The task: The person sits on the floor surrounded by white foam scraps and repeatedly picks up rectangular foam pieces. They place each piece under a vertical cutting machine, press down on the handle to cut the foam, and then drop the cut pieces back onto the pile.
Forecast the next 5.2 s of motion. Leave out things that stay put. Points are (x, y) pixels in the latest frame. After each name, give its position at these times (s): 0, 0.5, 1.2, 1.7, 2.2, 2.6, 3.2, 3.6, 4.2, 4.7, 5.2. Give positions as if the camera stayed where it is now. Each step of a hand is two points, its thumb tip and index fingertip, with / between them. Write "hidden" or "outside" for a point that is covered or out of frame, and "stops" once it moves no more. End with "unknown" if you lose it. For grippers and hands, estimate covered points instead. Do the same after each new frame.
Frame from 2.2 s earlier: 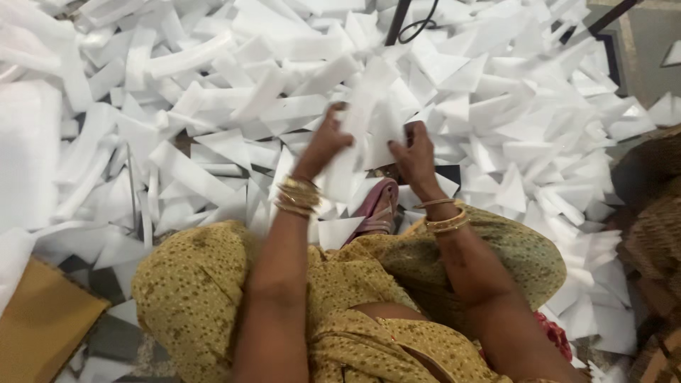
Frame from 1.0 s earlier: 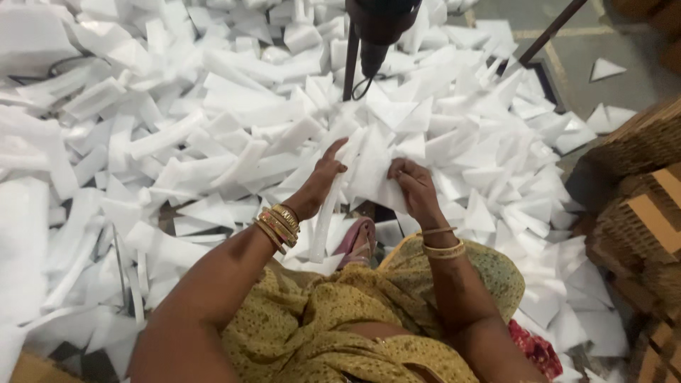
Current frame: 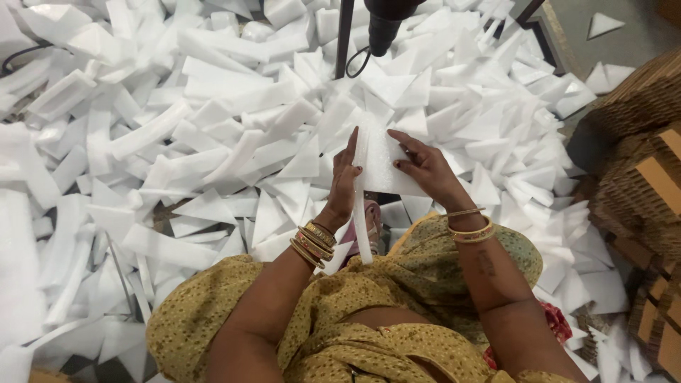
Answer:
long white foam strip: (361, 194) (368, 194) (383, 138) (363, 164) (335, 154) (324, 179) (318, 183) (323, 186) (356, 193) (358, 194) (364, 172)
white foam triangle: (387, 168) (396, 166) (411, 112) (394, 138) (362, 155) (352, 185) (344, 202) (348, 207) (382, 212) (383, 212) (390, 193)
white foam triangle: hidden hidden hidden hidden hidden hidden hidden (415, 134) (376, 168) (379, 168) (389, 142)
left hand: (359, 172)/(357, 129) (368, 171)/(365, 128) (373, 99)/(379, 72) (353, 135)/(352, 101) (317, 145)/(312, 138) (319, 166)/(322, 166) (311, 157)/(314, 150) (321, 161)/(320, 150) (348, 163)/(340, 141) (351, 163)/(348, 144) (351, 135)/(358, 118)
right hand: (396, 166)/(390, 133) (406, 164)/(398, 131) (415, 101)/(406, 70) (397, 135)/(388, 100) (382, 155)/(380, 139) (349, 213)/(348, 208) (411, 204)/(416, 194) (425, 136)/(450, 107) (391, 178)/(388, 155) (389, 172)/(382, 144) (397, 150)/(390, 116)

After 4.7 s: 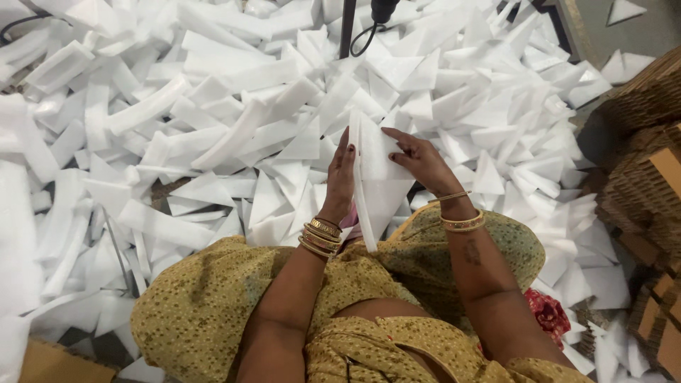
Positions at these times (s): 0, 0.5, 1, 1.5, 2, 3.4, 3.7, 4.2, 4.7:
long white foam strip: (359, 181) (366, 159) (376, 140) (352, 169) (169, 113) hidden hidden hidden hidden
white foam triangle: (383, 200) (391, 181) (403, 166) (378, 184) (219, 122) hidden hidden hidden hidden
white foam triangle: (381, 155) (392, 129) (403, 107) (374, 136) (189, 90) hidden hidden hidden hidden
long white foam strip: hidden hidden hidden hidden hidden (266, 171) (272, 158) (326, 170) (330, 181)
white foam triangle: hidden hidden hidden hidden hidden hidden (436, 173) (409, 125) (360, 155)
left hand: (353, 149)/(351, 129) (353, 119)/(362, 102) (365, 95)/(374, 76) (345, 131)/(345, 110) (139, 120)/(148, 111) (271, 188)/(253, 166) (279, 172)/(265, 158) (309, 157)/(301, 135) (319, 147)/(319, 126)
right hand: (391, 159)/(385, 131) (400, 137)/(394, 101) (415, 109)/(408, 73) (382, 139)/(373, 109) (411, 128)/(420, 113) (397, 185)/(428, 176) (421, 164)/(433, 177) (414, 134)/(434, 120) (372, 158)/(364, 134)

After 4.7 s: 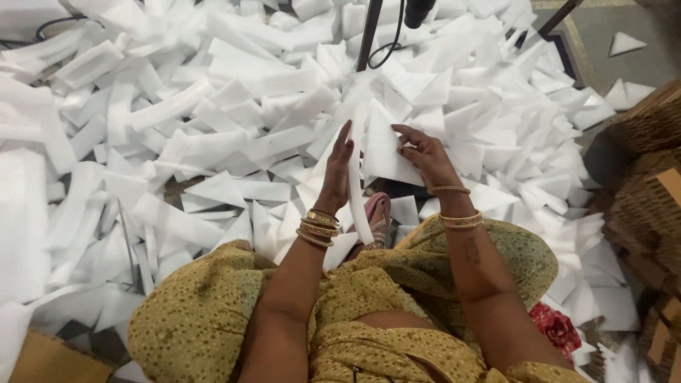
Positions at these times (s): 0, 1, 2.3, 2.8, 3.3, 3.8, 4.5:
long white foam strip: (356, 176) (370, 165) (347, 132) (323, 153) (324, 167) (332, 164) (344, 165)
white foam triangle: (387, 151) (399, 142) (382, 129) (352, 168) (347, 188) (355, 186) (367, 196)
white foam triangle: hidden hidden hidden hidden (458, 152) (412, 118) (371, 152)
left hand: (349, 142)/(349, 122) (362, 127)/(370, 112) (352, 130)/(335, 105) (322, 133)/(319, 125) (322, 145)/(323, 139) (332, 145)/(329, 134) (343, 144)/(338, 124)
right hand: (399, 154)/(392, 131) (402, 140)/(400, 114) (396, 137)/(395, 119) (469, 153)/(488, 142) (453, 157)/(473, 154) (424, 133)/(431, 122) (380, 145)/(387, 120)

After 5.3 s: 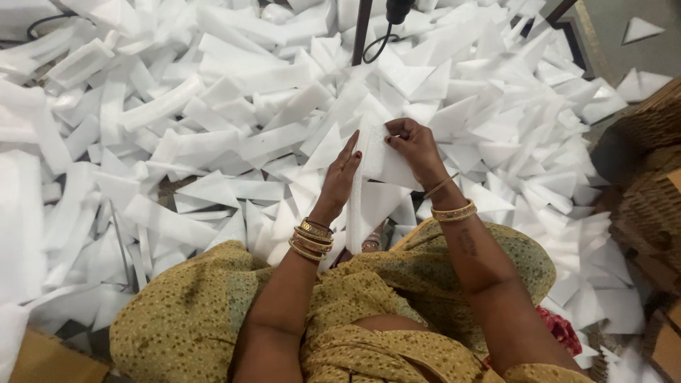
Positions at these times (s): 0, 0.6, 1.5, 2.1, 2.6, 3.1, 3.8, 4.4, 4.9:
long white foam strip: (356, 186) (393, 110) (299, 186) hidden hidden hidden hidden hidden hidden
white foam triangle: (378, 207) (419, 138) (326, 191) hidden hidden hidden hidden hidden hidden
white foam triangle: (387, 160) (427, 77) (312, 144) hidden hidden hidden hidden hidden hidden
long white foam strip: hidden hidden hidden hidden (186, 186) (305, 166) (357, 189) (385, 116) (385, 158)
white foam triangle: hidden hidden hidden hidden hidden (358, 145) (389, 164) (413, 90) (413, 129)
left hand: (359, 155)/(359, 132) (385, 64)/(390, 44) (279, 145)/(264, 130) (149, 166)/(121, 191) (204, 194)/(182, 200) (289, 139)/(282, 111) (354, 150)/(350, 121) (376, 75)/(387, 63) (378, 115)/(383, 91)
right hand: (388, 140)/(386, 129) (427, 42)/(420, 30) (361, 131)/(358, 129) (337, 221)/(327, 188) (346, 220)/(329, 193) (367, 127)/(364, 116) (381, 139)/(378, 120) (413, 67)/(406, 48) (411, 103)/(408, 85)

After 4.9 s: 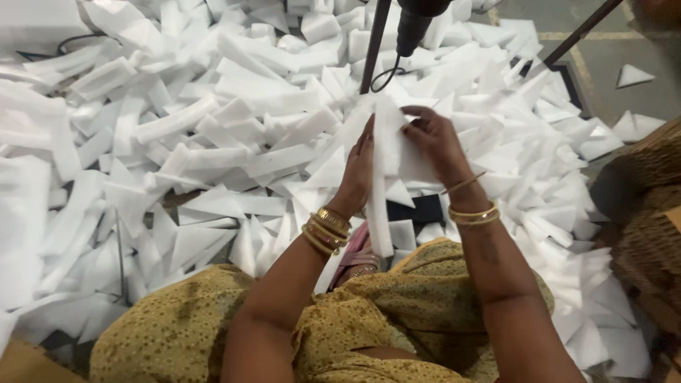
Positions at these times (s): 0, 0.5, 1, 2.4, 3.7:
long white foam strip: (380, 179) (298, 167) (272, 189) (348, 205) (371, 179)
white foam triangle: (406, 151) (325, 164) (303, 195) (366, 219) (396, 202)
white foam triangle: hidden hidden (386, 191) (354, 168) (399, 150)
left hand: (373, 138)/(378, 115) (290, 154)/(289, 145) (257, 168)/(252, 157) (344, 172)/(336, 150) (365, 144)/(365, 120)
right hand: (404, 127)/(401, 110) (343, 169)/(341, 150) (387, 206)/(389, 191) (359, 188)/(360, 174) (405, 145)/(401, 121)

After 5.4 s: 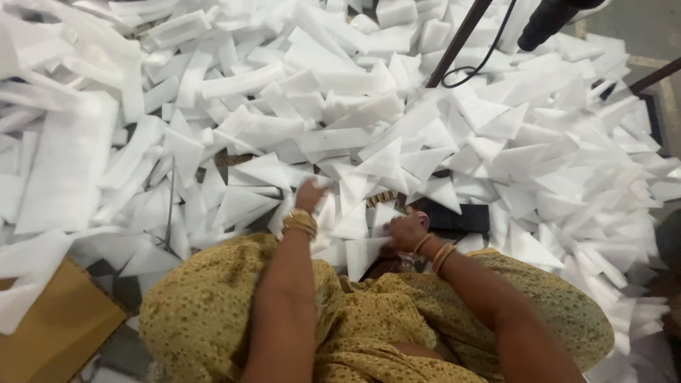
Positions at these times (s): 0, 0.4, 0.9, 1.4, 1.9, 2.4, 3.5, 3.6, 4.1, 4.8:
long white foam strip: hidden hidden hidden hidden hidden (371, 131) (422, 208) (429, 201) (418, 191) (419, 195)
white foam triangle: (385, 217) (385, 217) (388, 210) (412, 169) (428, 173) (417, 221) (469, 189) (461, 202) (452, 188) (458, 181)
left hand: (330, 181)/(329, 169) (350, 223)/(338, 200) (355, 229)/(346, 214) (349, 174)/(339, 170) (363, 164)/(361, 158) (380, 149)/(371, 128) (440, 206)/(444, 176) (442, 184)/(435, 180) (434, 159)/(438, 138) (434, 158)/(440, 137)
right hand: (386, 246)/(391, 228) (375, 263)/(378, 245) (380, 230)/(381, 229) (414, 187)/(422, 184) (434, 193)/(444, 186) (425, 240)/(431, 225) (471, 222)/(494, 195) (465, 218)/(482, 189) (465, 196)/(471, 167) (464, 185)/(475, 160)

